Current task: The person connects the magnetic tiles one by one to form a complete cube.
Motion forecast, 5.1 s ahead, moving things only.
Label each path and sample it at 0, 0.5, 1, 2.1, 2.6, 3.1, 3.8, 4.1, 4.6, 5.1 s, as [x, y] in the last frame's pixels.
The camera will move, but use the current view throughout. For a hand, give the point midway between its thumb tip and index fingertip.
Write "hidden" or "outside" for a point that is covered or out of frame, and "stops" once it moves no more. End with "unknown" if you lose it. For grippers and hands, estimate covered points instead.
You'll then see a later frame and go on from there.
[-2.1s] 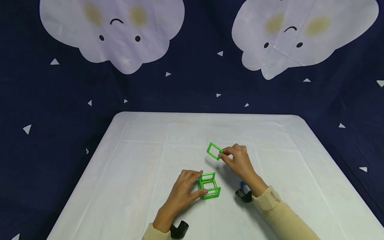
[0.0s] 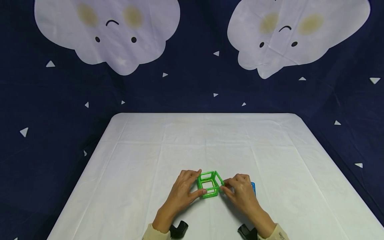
right hand: [222, 187] [221, 188] [220, 188] [216, 188] [216, 188] [216, 189] [216, 188] [216, 186] [239, 181] [252, 188]

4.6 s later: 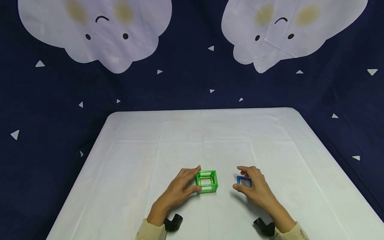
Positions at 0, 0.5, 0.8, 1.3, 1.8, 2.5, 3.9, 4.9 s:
blue square magnetic tile: [244, 183] [246, 185] [246, 184] [244, 183] [232, 170] [217, 169] [207, 176] [206, 177]
right hand: [236, 177] [250, 184] [250, 186] [249, 185] [237, 174] [221, 171] [212, 178] [212, 179]

